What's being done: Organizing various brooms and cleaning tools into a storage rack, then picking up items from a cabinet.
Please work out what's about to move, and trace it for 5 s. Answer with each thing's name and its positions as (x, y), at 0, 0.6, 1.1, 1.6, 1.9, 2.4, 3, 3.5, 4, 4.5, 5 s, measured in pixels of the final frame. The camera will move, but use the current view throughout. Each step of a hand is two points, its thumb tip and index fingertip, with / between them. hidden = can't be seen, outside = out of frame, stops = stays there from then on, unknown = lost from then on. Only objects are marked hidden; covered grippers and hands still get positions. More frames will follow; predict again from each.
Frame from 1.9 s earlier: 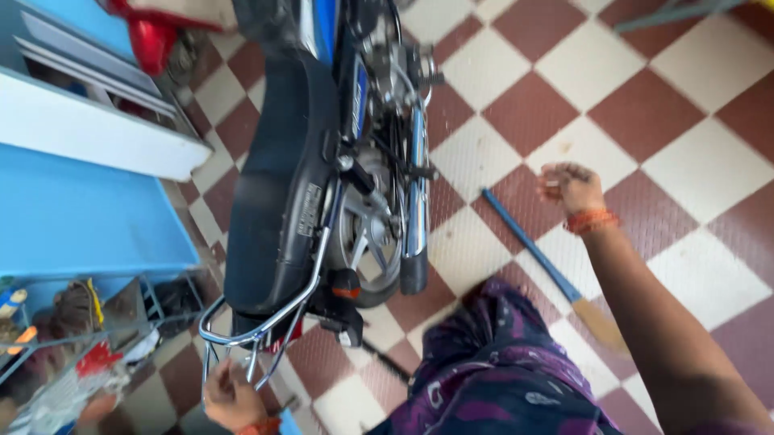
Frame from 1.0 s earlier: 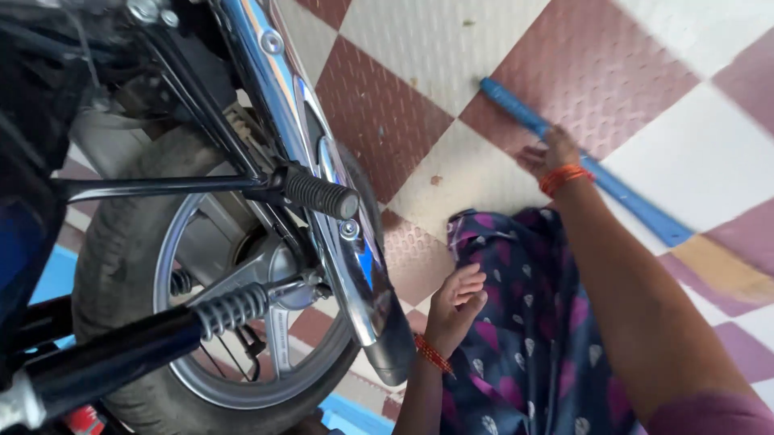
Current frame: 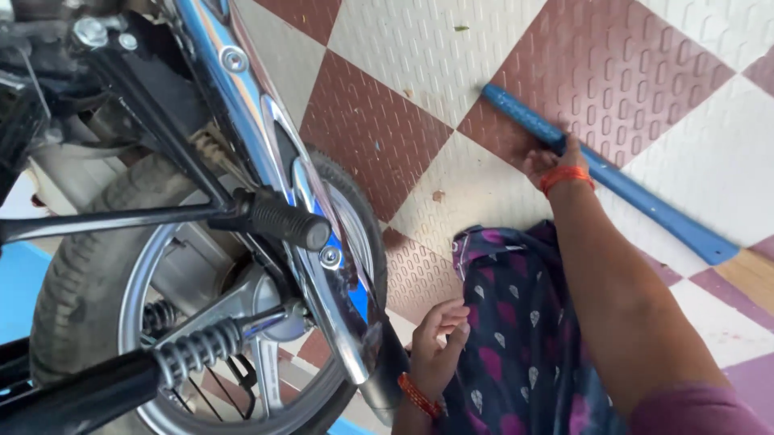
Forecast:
blue-handled grass broom: (653, 205) (767, 147) outside hidden outside outside outside outside outside outside outside
left hand: (465, 323)/(459, 300) outside/(340, 426) outside outside outside outside outside outside outside outside outside
right hand: (576, 134)/(558, 154) (572, 315)/(559, 319) outside outside outside outside outside outside outside outside outside

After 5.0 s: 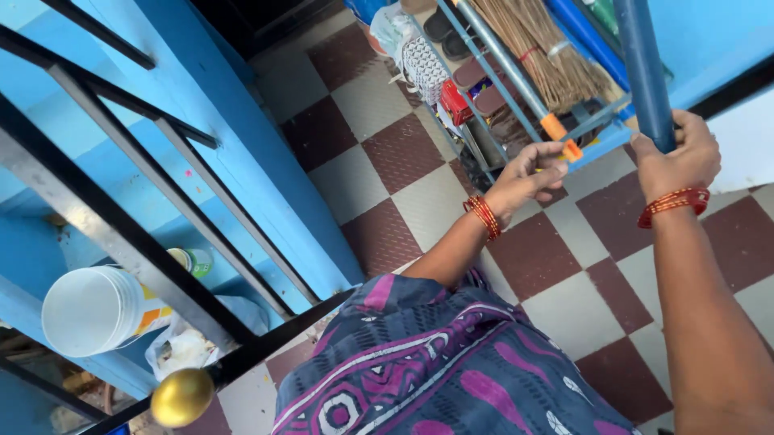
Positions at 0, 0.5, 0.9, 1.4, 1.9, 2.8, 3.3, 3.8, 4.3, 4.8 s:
blue-handled grass broom: (639, 42) outside outside outside outside outside outside outside outside outside
left hand: (562, 169)/(561, 147) (597, 54)/(591, 40) (572, 30)/(566, 23) (619, 33)/(603, 2) (610, 40)/(621, 5) (608, 42)/(624, 2) (607, 37)/outside (608, 51)/(631, 12) (609, 54)/(632, 22) (719, 50)/(750, 24)
right hand: (637, 142)/(667, 122) (672, 7)/outside (630, 53)/(650, 34) (646, 68)/(667, 54) (701, 79)/(699, 77) (677, 98)/(672, 103) (666, 83)/(652, 85) (691, 89)/(669, 84) (667, 201)/(658, 200) (613, 347)/(608, 339)

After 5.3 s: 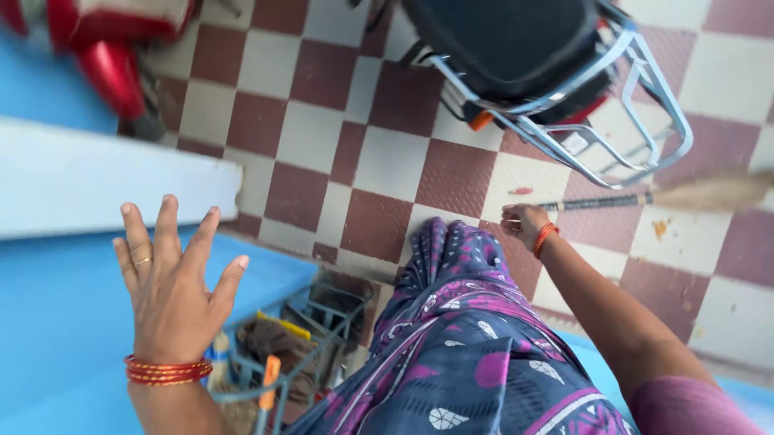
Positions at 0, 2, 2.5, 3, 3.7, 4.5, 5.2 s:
black-handled straw broom: (641, 198) (641, 198) (626, 198) (754, 250) outside outside (682, 43)
right hand: (509, 209)/(504, 210) (530, 202)/(535, 198) (534, 209)/(547, 224) (572, 292)/(571, 300) (650, 324)/(645, 323) (531, 222)/(539, 225) (528, 249)/(539, 238)

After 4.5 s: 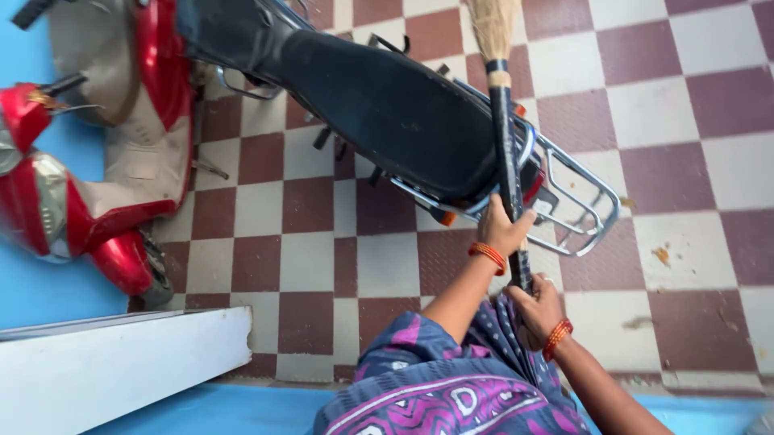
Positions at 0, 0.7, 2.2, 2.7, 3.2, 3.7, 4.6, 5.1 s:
black-handled straw broom: (501, 106) (553, 138) (542, 174) (546, 180) stops
small spool of red thread: hidden hidden (578, 227) (490, 233) (310, 283) (203, 260) (18, 274) outside
left hand: (535, 212)/(507, 200) (516, 237)/(499, 222) (468, 288)/(453, 244) (425, 295)/(408, 273) (269, 281)/(275, 268) (176, 286)/(180, 276) (7, 291)/(2, 287) outside
right hand: (511, 291)/(520, 291) (518, 317)/(526, 303) (606, 239)/(595, 239) (514, 240)/(507, 245) (338, 274)/(328, 274) (232, 255)/(222, 258) (45, 262)/(37, 263) outside

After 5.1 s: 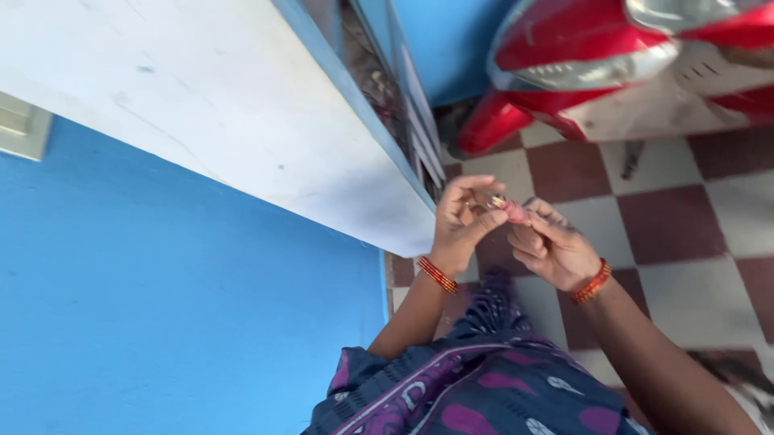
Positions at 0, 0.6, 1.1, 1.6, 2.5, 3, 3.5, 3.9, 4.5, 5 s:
small spool of red thread: (514, 211) (468, 14) (419, 5) outside (265, 15) hidden hidden hidden hidden hidden
left hand: (499, 210)/(492, 186) (469, 38)/(458, 27) (423, 26)/(412, 36) (419, 64)/(389, 60) (406, 104)/(402, 104) (417, 88)/(412, 86) (402, 94)/(396, 93) (407, 92)/(401, 89) (400, 107)/(395, 102) (408, 108)/(398, 102)
right hand: (537, 212)/(530, 216) (488, 21)/(481, 12) (431, 34)/(409, 9) (318, 12)/outside (280, 40)/(253, 22) (277, 44)/(263, 40) outside outside outside outside

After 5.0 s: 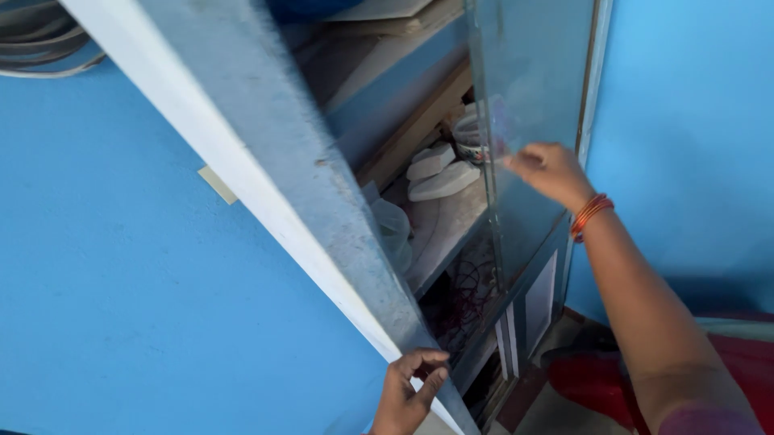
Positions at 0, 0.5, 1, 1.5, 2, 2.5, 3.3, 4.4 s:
plain sliding glass door with finger groove: (532, 103) (532, 103) (507, 96) (386, 140) (345, 169) (329, 195) stops
sliding glass door with pink sticker: (541, 103) (541, 103) (541, 103) (541, 103) (541, 103) (541, 103) (515, 156) (448, 194)
left hand: (448, 371)/(447, 357) (516, 315)/(508, 290) (513, 303)/(505, 278) (514, 278)/(502, 231) (503, 293)/(490, 252) (440, 320)/(426, 296) (435, 314)/(396, 297) (430, 320)/(388, 312)
right hand: (505, 168)/(526, 173) (567, 81)/(581, 68) (555, 82)/(565, 78) (512, 132)/(530, 120) (500, 154)/(520, 141) (548, 132)/(559, 116) (543, 122)/(562, 107) (534, 193)/(539, 181)

